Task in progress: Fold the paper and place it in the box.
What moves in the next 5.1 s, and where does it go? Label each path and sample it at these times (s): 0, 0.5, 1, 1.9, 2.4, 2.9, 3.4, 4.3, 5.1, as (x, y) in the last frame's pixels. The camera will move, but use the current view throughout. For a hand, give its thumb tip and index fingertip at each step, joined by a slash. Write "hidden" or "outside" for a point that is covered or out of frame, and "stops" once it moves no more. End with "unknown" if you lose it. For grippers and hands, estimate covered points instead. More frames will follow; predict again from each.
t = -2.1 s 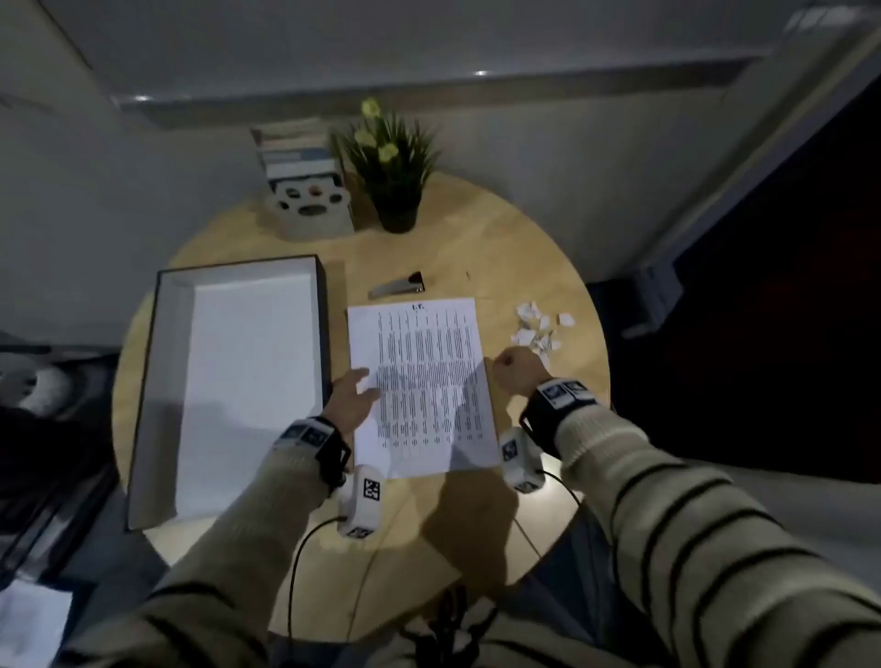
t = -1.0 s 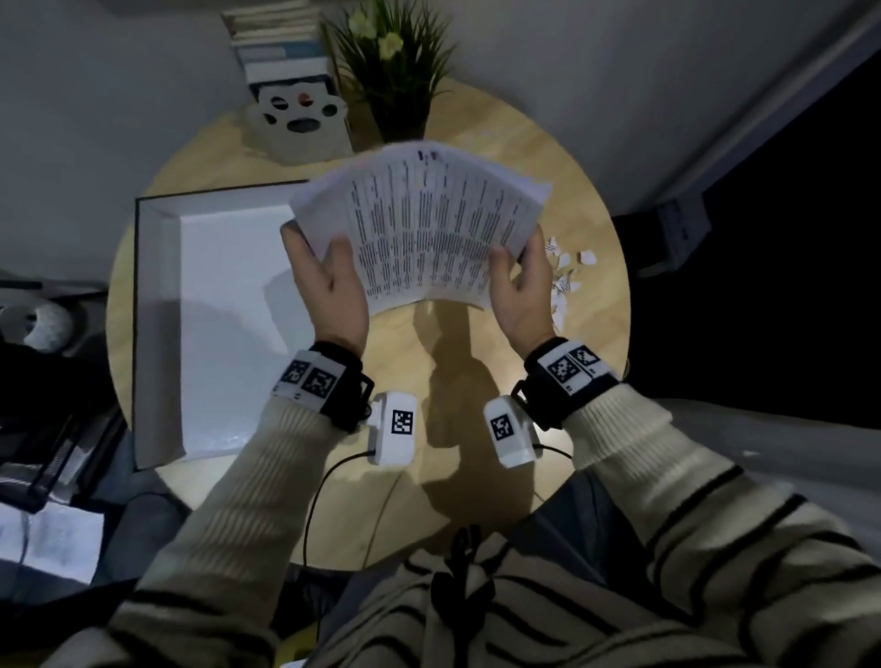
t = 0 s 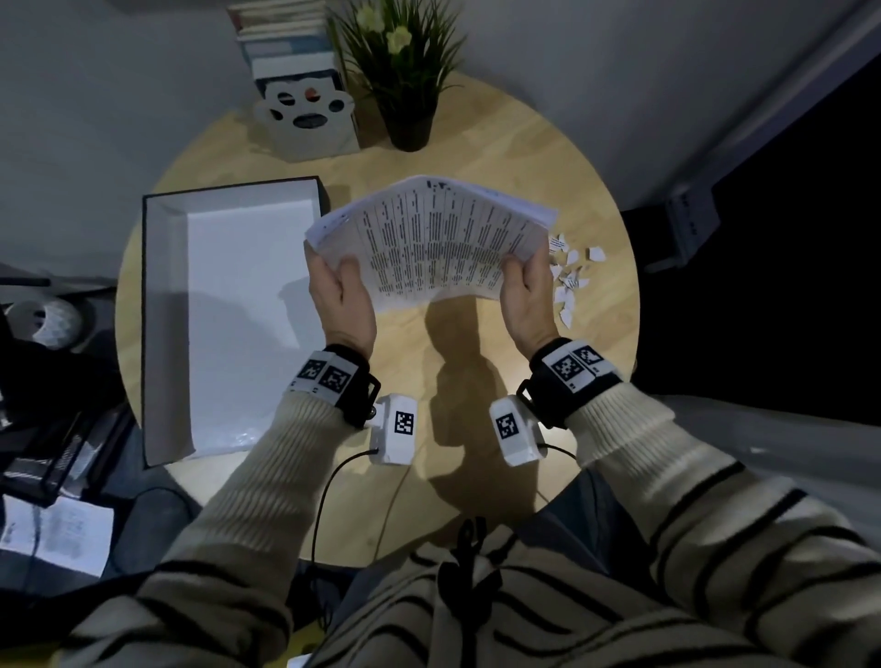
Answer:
stack of printed paper sheets: (432, 241) (397, 258) (412, 262) (441, 266) (442, 325) (427, 340) (411, 343) (408, 341) (418, 354)
grey metal stapler: (414, 208) (414, 208) (414, 208) (414, 208) (414, 208) (414, 208) (399, 210) (413, 192) (414, 230)
left hand: (345, 259)/(325, 232) (347, 263)/(349, 235) (356, 240)/(322, 169) (306, 227)/(325, 217) (348, 213)/(359, 220) (396, 253)/(405, 257) (350, 271)/(361, 286) (358, 275)/(370, 293) (384, 274)/(396, 274)
right hand: (510, 258)/(512, 240) (430, 200)/(425, 150) (430, 217)/(412, 208) (559, 219)/(533, 214) (554, 202)/(542, 211) (421, 254)/(404, 235) (401, 219)/(394, 222) (401, 215)/(391, 190) (396, 250)/(397, 252)

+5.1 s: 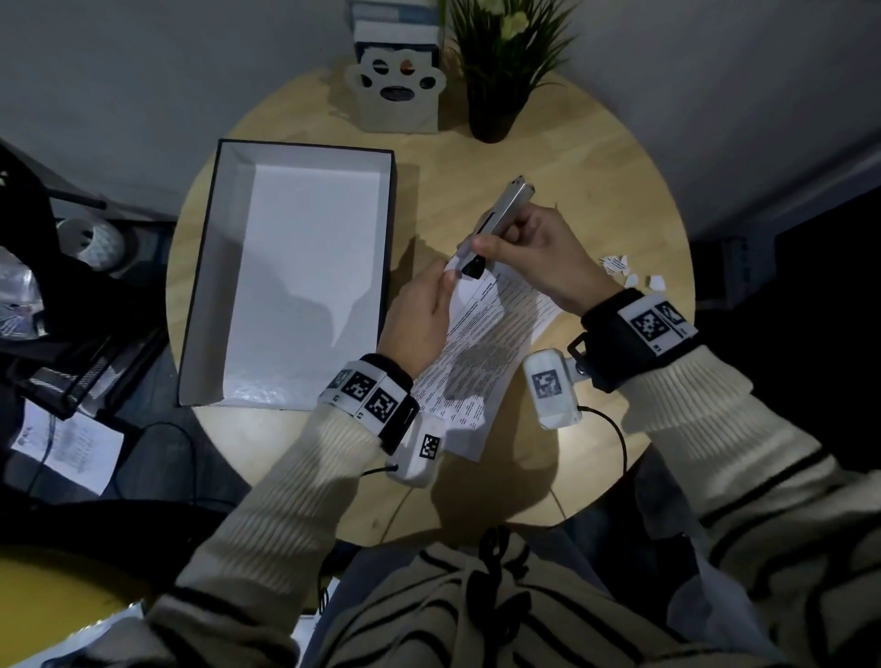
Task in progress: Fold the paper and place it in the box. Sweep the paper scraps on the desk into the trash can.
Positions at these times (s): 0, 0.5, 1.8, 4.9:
stack of printed paper sheets: (471, 351) (478, 357) (442, 332) (323, 276)
left hand: (455, 265)/(464, 267) (474, 266)/(465, 262) (411, 245)/(419, 261) unknown
right hand: (473, 243)/(470, 245) (466, 245)/(467, 243) (430, 246)/(429, 250) unknown

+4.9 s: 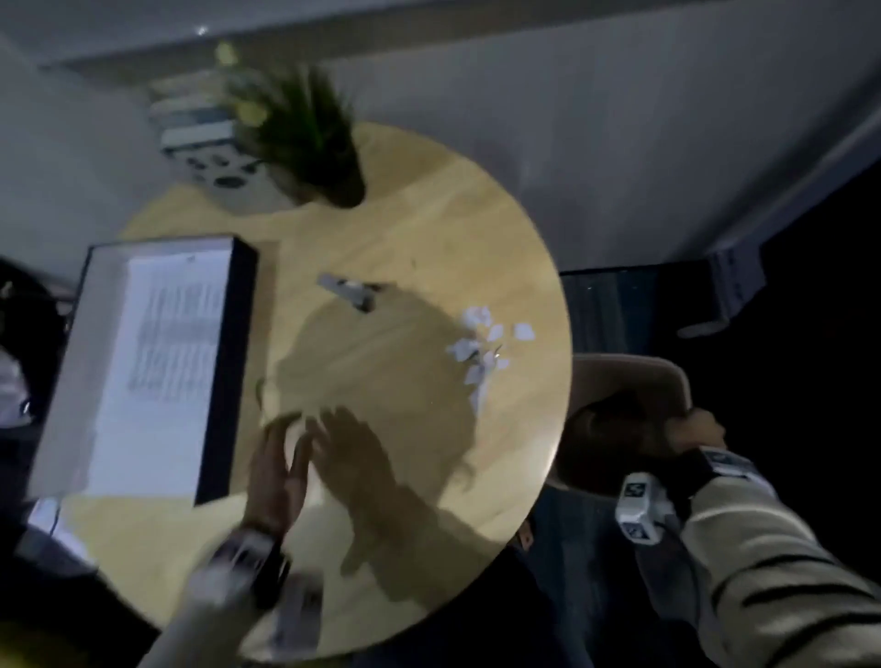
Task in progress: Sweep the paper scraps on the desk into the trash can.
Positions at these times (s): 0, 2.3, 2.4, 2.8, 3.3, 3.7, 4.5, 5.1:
pile of white paper scraps: (485, 348) (485, 348) (486, 350) (490, 350) (493, 352) (498, 353) (500, 357) (515, 363)

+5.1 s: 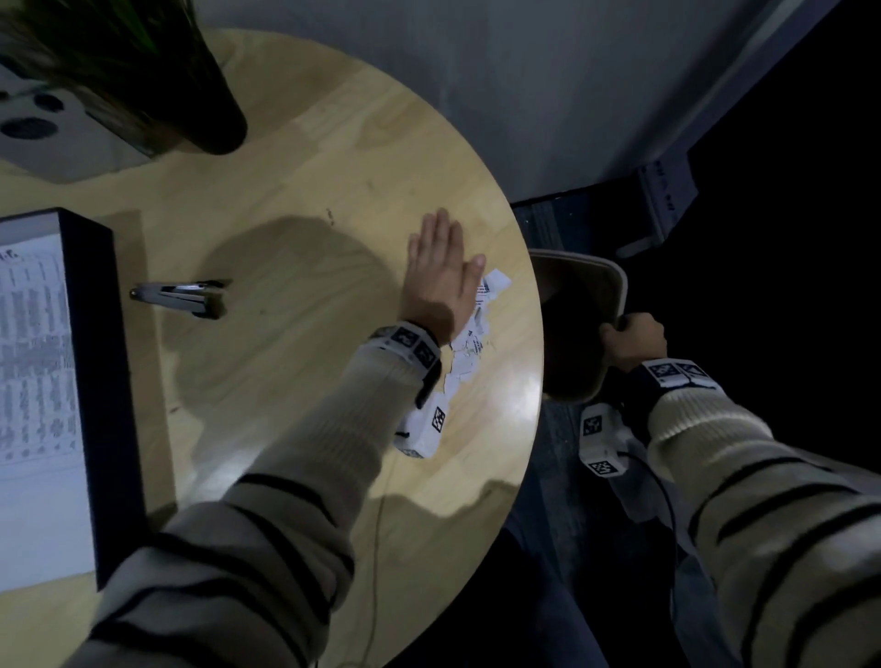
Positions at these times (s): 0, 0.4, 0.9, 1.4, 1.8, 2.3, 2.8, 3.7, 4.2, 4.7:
pile of white paper scraps: (475, 320) (472, 325) (472, 325) (489, 310) (483, 309) (517, 300) (511, 269) (562, 378) stops
beige trash can: (574, 325) (569, 331) (572, 351) (576, 351) (573, 357) (573, 351) (576, 336) (587, 319) (587, 321) (575, 345)
left hand: (472, 253)/(450, 224) (400, 298)/(376, 277) (381, 341)/(353, 317) (510, 354)/(469, 323) (458, 315)/(429, 298) (523, 324)/(490, 291) (519, 290)/(489, 264) (565, 287)/(537, 257) (586, 353)/(553, 318) (324, 283)/(287, 270)
right hand: (605, 326)/(616, 337) (595, 332)/(605, 342) (603, 351)/(611, 360) (615, 355)/(624, 365) (616, 358)/(626, 366) (613, 351)/(623, 359) (623, 339)/(631, 349) (619, 323)/(626, 339) (623, 338)/(631, 349) (613, 344)/(624, 355)

